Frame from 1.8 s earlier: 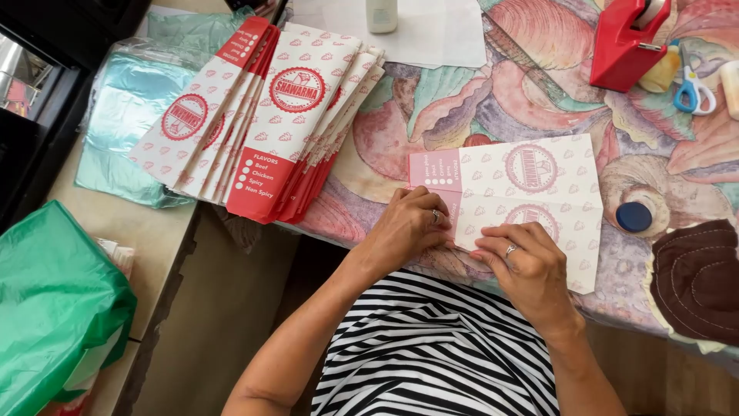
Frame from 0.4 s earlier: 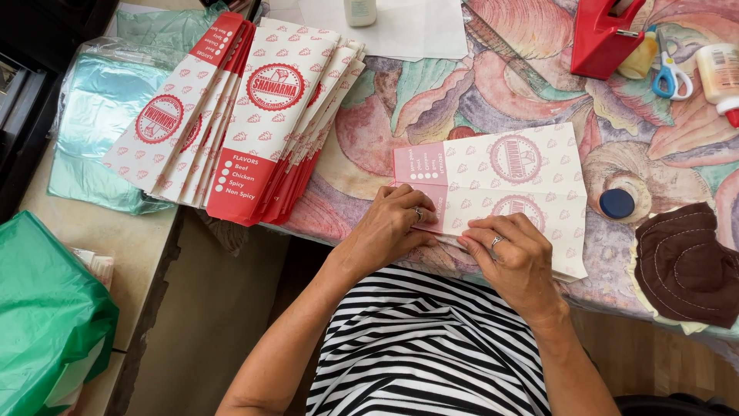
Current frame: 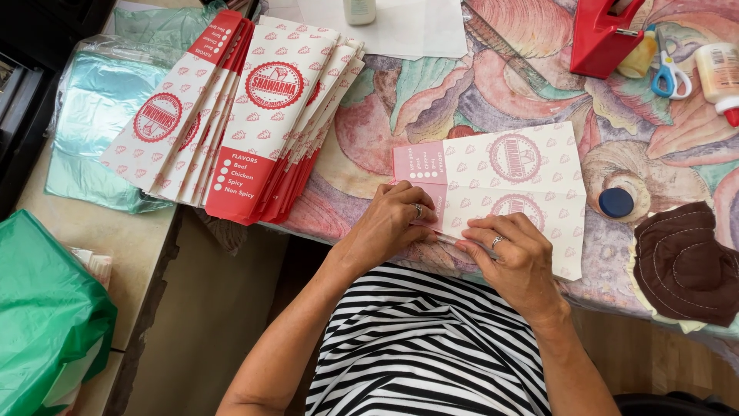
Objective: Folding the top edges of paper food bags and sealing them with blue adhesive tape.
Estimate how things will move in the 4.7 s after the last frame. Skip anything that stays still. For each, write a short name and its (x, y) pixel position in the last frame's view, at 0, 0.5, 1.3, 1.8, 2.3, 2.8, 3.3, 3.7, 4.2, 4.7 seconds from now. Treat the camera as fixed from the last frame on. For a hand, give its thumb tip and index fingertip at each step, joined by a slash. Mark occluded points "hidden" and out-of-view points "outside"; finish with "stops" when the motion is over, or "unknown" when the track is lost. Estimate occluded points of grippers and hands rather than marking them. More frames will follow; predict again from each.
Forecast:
left hand: (434, 237)/(433, 224) (436, 240)/(433, 223) (430, 221)/(429, 225) (406, 221)/(405, 219) (408, 210)/(400, 212) (408, 210)/(397, 212) (421, 226)/(416, 233) (422, 249)/(450, 227) (452, 285)/(469, 231) (447, 299)/(492, 235)
right hand: (458, 238)/(465, 235) (460, 236)/(465, 235) (445, 232)/(449, 228) (443, 232)/(448, 233) (448, 223)/(451, 226) (451, 227)/(450, 221) (451, 228)/(452, 223) (488, 233)/(488, 238) (485, 241)/(488, 236) (512, 247)/(515, 247)

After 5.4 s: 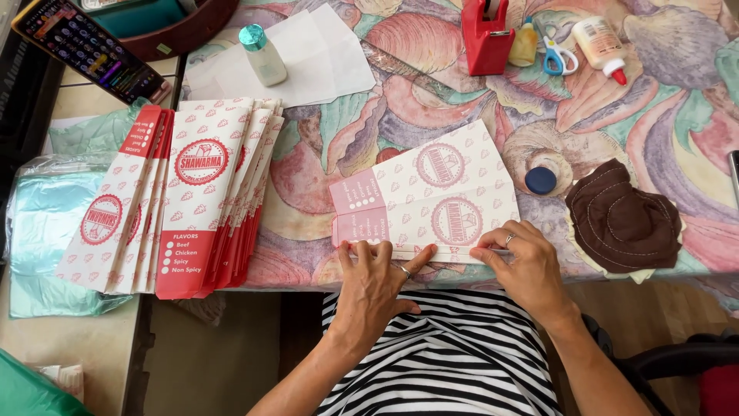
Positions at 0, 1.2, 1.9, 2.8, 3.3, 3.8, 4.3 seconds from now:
small bottle with blue cap: (539, 180) (540, 180) (532, 255) (391, 244) (377, 246) (407, 252) (325, 236)
left hand: (419, 313)/(436, 242) (413, 306)/(434, 242) (415, 306)/(432, 240) (408, 291)/(369, 230) (413, 285)/(382, 234) (417, 261)/(405, 247) (351, 251)/(312, 229)
right hand: (470, 254)/(483, 250) (522, 197)/(540, 187) (517, 266)/(523, 246) (379, 256)/(383, 231) (376, 254)/(376, 215) (424, 259)/(419, 248) (426, 261)/(422, 250)

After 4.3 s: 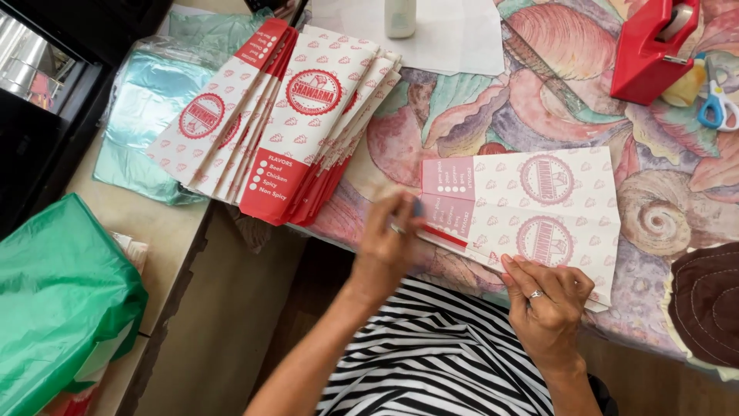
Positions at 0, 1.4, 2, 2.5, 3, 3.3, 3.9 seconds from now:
small bottle with blue cap: (413, 209) (390, 200) stops
left hand: (430, 233)/(413, 199) (481, 276)/(487, 261) (499, 274)/(496, 236) (498, 275)/(494, 235) (498, 276)/(493, 238) (486, 266)/(489, 246) (449, 223)/(461, 231)
right hand: (503, 271)/(505, 259) (507, 257)/(511, 258) (504, 247)/(508, 251) (527, 144)/(530, 142) (520, 247)/(523, 250) (519, 247)/(522, 253) (542, 259)/(528, 262)

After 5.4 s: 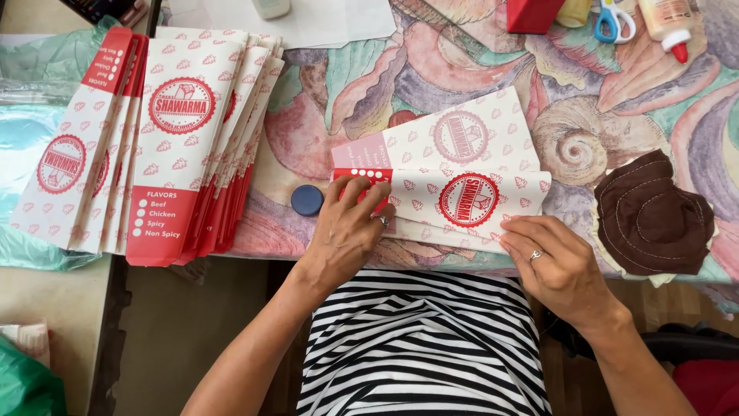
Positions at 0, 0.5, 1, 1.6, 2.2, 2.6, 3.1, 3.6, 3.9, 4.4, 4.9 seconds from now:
red and white shawarma paper bag: (441, 205) (443, 206) (441, 204) (445, 206) (441, 207) (437, 207) (442, 205) (441, 204) (443, 205) (298, 59) (187, 136)
small bottle with blue cap: (307, 200) (307, 200) (307, 200) (389, 179) (394, 171) (429, 172) (544, 171) (532, 241) (585, 220) (586, 219) (581, 214)
left hand: (371, 213)/(379, 214) (390, 221)/(405, 213) (445, 276)/(440, 214) (429, 273)/(442, 228) (430, 276)/(445, 222) (433, 264)/(441, 219) (434, 277)/(447, 218) (400, 241)/(447, 217) (418, 225)/(446, 212) (261, 142)/(229, 98) (218, 191)/(158, 160)
right hand: (506, 239)/(504, 237) (510, 235)/(497, 236) (483, 240)/(499, 243) (383, 188)/(371, 178) (391, 181)/(383, 172) (430, 188)/(419, 173) (537, 183)/(538, 163) (521, 256)/(522, 242) (575, 221)/(584, 210) (564, 215)/(583, 208) (546, 216)/(567, 199)

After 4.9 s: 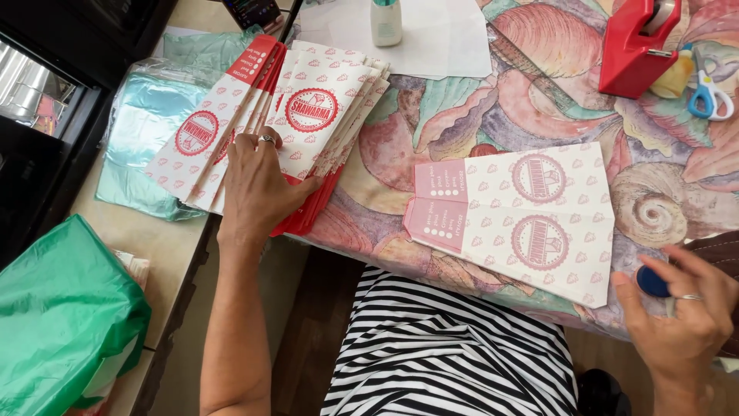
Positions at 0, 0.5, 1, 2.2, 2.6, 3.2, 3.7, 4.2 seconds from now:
left hand: (318, 180)/(277, 144) (440, 233)/(439, 211) (468, 262)/(471, 234) (430, 244)/(425, 214) (430, 242)/(426, 215) (432, 236)/(426, 215) (431, 232)/(425, 215) (430, 237)/(429, 224)
right hand: (620, 269)/(646, 256) (540, 284)/(542, 269) (536, 293)/(548, 264) (525, 278)/(532, 268) (529, 275)/(532, 272) (522, 275)/(532, 266) (484, 259)/(487, 255) (466, 247)/(471, 252)

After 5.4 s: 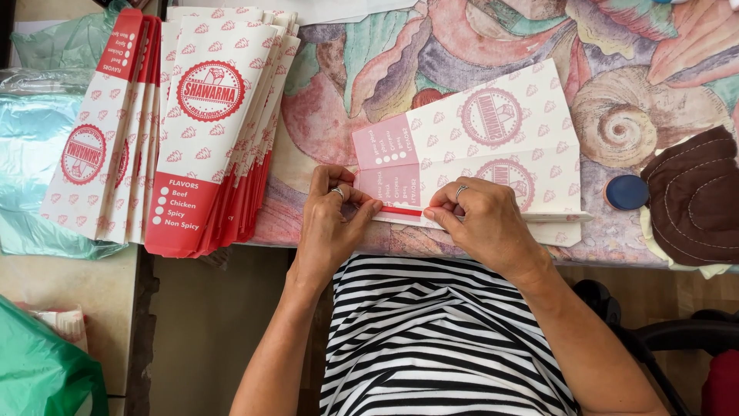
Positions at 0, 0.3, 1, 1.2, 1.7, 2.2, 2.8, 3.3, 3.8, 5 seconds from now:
small bottle with blue cap: (626, 193) (626, 193) (626, 193) (626, 193) (626, 193) (626, 193) (626, 193) (628, 191) (574, 239) (438, 217)
left hand: (380, 201)/(367, 204) (376, 200)/(366, 198) (417, 248)/(428, 212) (430, 259)/(433, 211) (435, 279)/(462, 213) (440, 282)/(468, 213) (438, 278)/(465, 211) (440, 277)/(472, 212) (435, 272)/(468, 212) (435, 262)/(415, 198)
right hand: (432, 208)/(434, 208) (432, 211)/(437, 210) (469, 214)/(472, 216) (465, 216)/(472, 214) (505, 219)/(505, 224) (508, 227)/(519, 224) (539, 224)/(557, 221) (606, 198)/(623, 193) (553, 258)/(560, 239) (417, 233)/(431, 196)

